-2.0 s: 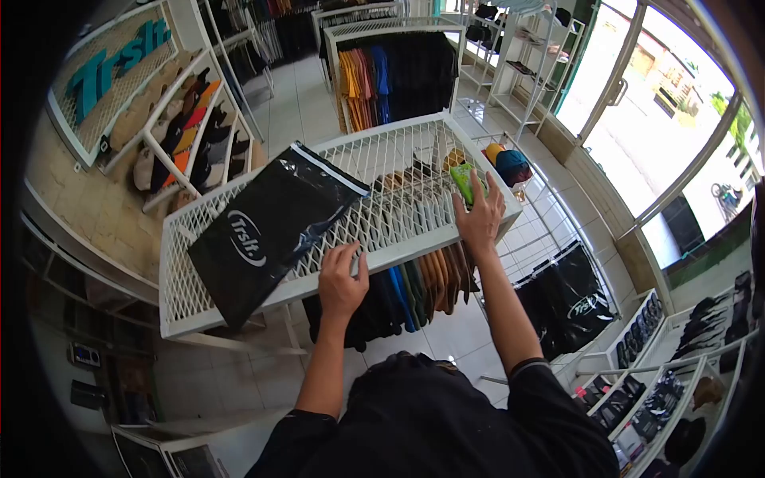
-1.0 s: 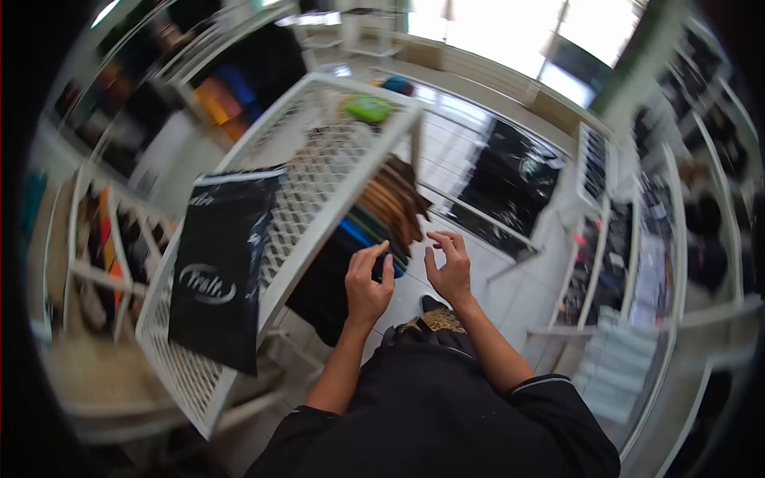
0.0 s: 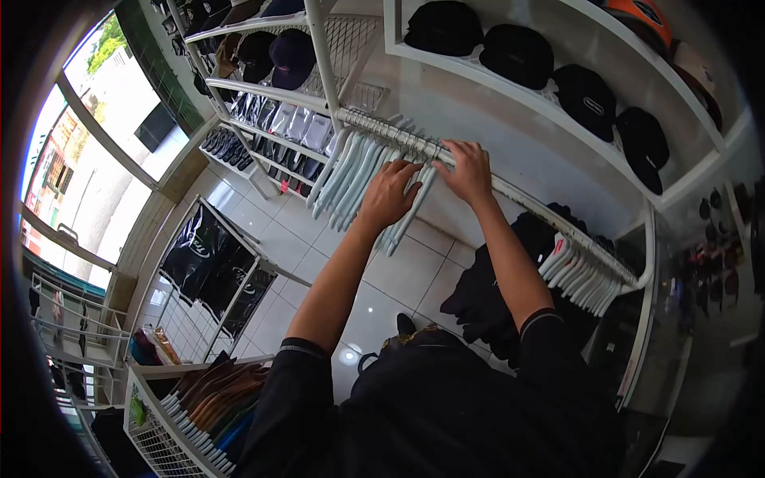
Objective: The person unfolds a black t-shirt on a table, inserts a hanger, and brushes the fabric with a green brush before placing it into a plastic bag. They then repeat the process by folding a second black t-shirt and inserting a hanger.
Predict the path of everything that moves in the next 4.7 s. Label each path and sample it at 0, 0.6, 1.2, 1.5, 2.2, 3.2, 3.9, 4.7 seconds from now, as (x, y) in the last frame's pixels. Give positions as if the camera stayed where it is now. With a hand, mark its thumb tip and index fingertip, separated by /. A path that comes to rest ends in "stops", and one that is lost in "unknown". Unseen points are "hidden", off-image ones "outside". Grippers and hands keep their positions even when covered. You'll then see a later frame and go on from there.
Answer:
bunch of white hangers: (368, 185) (383, 177) (382, 177) (382, 179) (383, 185) (385, 189) stops
left hand: (420, 185)/(420, 166) (415, 153)/(422, 137) (407, 149)/(415, 134) (403, 142)/(407, 129) (393, 143)/(396, 125) (377, 141)/(380, 120) (361, 135)/(368, 115) (349, 140)/(354, 114)
right hand: (438, 161)/(446, 142) (431, 162)/(437, 141) (424, 153)/(432, 132) (416, 150)/(424, 131) (407, 149)/(415, 129) (389, 141)/(396, 122) (374, 135)/(382, 117) (370, 134)/(377, 116)

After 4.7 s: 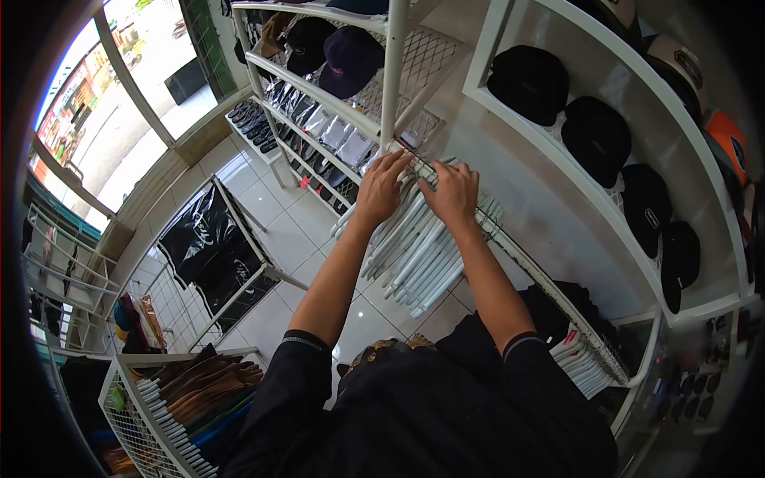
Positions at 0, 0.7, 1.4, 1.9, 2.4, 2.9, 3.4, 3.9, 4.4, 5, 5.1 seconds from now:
black t-shirt with white lettering: hidden hidden hidden hidden hidden hidden hidden hidden (162, 471) outside outside
bunch of white hangers: (416, 241) (414, 245) (420, 225) (420, 225) hidden hidden hidden hidden hidden hidden hidden
left hand: (398, 183)/(411, 156) (392, 192)/(400, 163) (306, 302)/(290, 280) (220, 469)/(205, 467) outside outside outside outside outside outside outside
right hand: (422, 182)/(435, 162) (410, 173)/(426, 156) (327, 263)/(326, 239) (216, 425)/(204, 416) outside outside outside outside (133, 455)/(121, 442) outside outside

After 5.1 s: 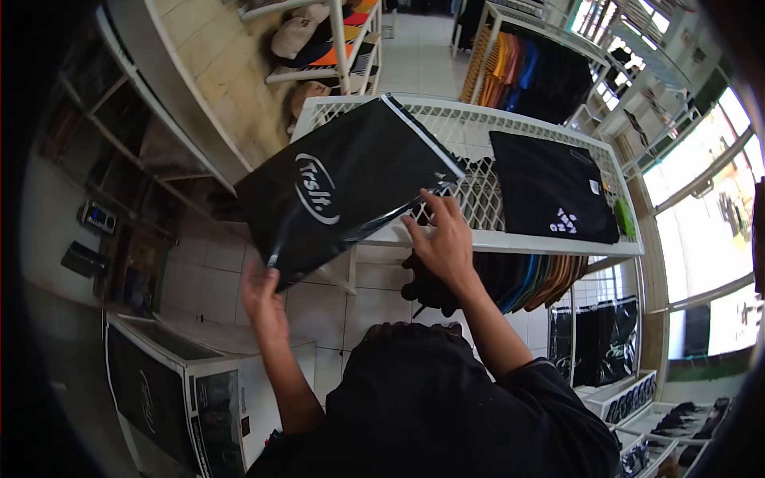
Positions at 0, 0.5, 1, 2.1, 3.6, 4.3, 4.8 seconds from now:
black plastic bag with white logo: (344, 185) (383, 189) (405, 199) (417, 279) (155, 391) (136, 414) (143, 408)
left hand: (270, 271)/(258, 258) (370, 263)/(383, 271) (366, 277)/(370, 272) (349, 275)/(354, 268) (145, 426)/(142, 430) (163, 445)/(152, 440) (176, 451)/(162, 445)
right hand: (410, 216)/(426, 189) (450, 252)/(473, 220) (491, 243)/(510, 225) (481, 264)/(472, 265) (127, 342)/(130, 332) (162, 433)/(147, 417) (171, 393)/(153, 372)

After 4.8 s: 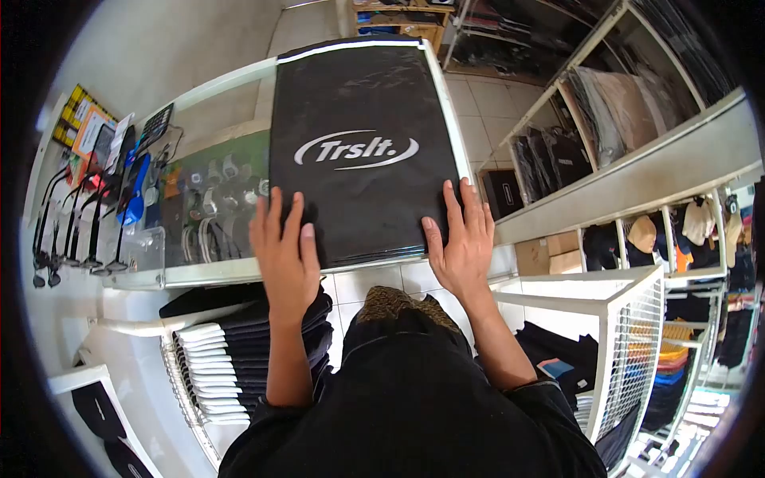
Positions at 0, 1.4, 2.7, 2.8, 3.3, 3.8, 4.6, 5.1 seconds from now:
black t-shirt with white lettering: (604, 445) (604, 445) (598, 408) (597, 407) (595, 408) (593, 406) (635, 396) (619, 411)
left hand: (304, 228)/(299, 196) (595, 448)/(602, 444) (614, 405)/(627, 391) (616, 406)/(626, 390) (625, 422)/(626, 409) (626, 394)/(625, 390) (687, 394)/(688, 379) (607, 427)/(634, 402)
right hand: (430, 221)/(451, 185) (577, 472)/(577, 471) (603, 452)/(606, 453) (601, 452)/(606, 452) (600, 451)/(606, 452) (613, 440)/(611, 442) (665, 429)/(662, 423) (610, 460)/(616, 454)

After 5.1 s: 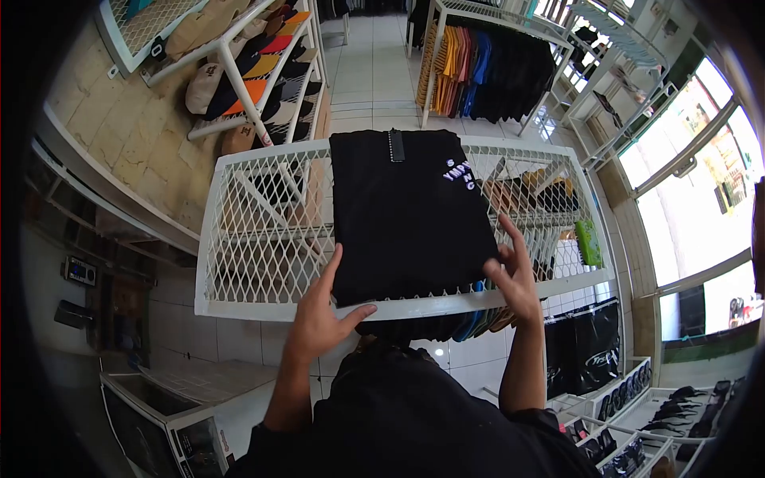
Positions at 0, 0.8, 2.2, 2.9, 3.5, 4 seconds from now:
black t-shirt with white lettering: (409, 217) (402, 182) (414, 260) (407, 248) (397, 234) (395, 228)
left hand: (371, 302)/(337, 244) (337, 217)/(321, 179) (471, 245)/(450, 236) (428, 158)/(423, 166) (403, 166)/(399, 172) (398, 161)/(394, 165)
right hand: (481, 263)/(493, 225) (467, 200)/(481, 174) (462, 335)/(472, 322) (444, 325)/(458, 308) (424, 152)/(426, 147) (432, 166)/(436, 174)

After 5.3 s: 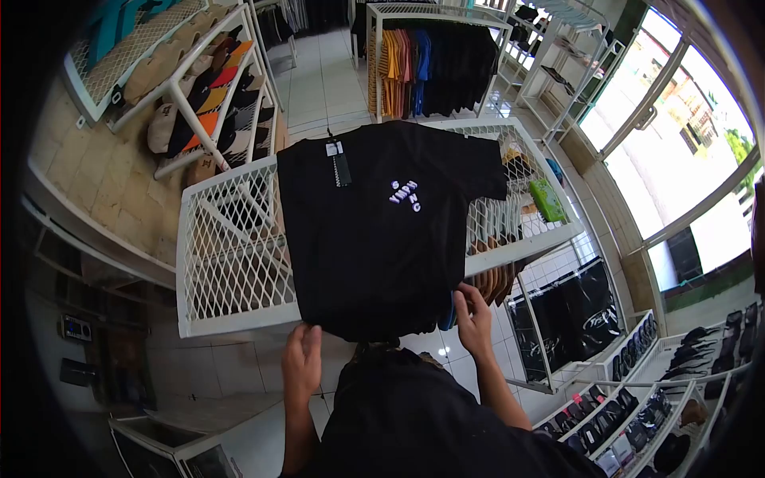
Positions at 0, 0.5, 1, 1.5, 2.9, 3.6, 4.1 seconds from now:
black t-shirt with white lettering: (377, 227) (382, 260) (388, 259) (390, 268) (412, 232) (417, 228) (385, 227)
left hand: (316, 328)/(313, 330) (298, 318)/(312, 317) (309, 330)/(323, 344) (319, 334)/(325, 320) (368, 345)/(342, 319) (355, 169)/(343, 165) (238, 132)/(238, 145)
right hand: (456, 292)/(455, 290) (458, 288)/(445, 275) (491, 274)/(492, 277) (474, 284)/(463, 281) (310, 144)/(319, 145) (412, 154)/(415, 145) (412, 152)/(415, 147)

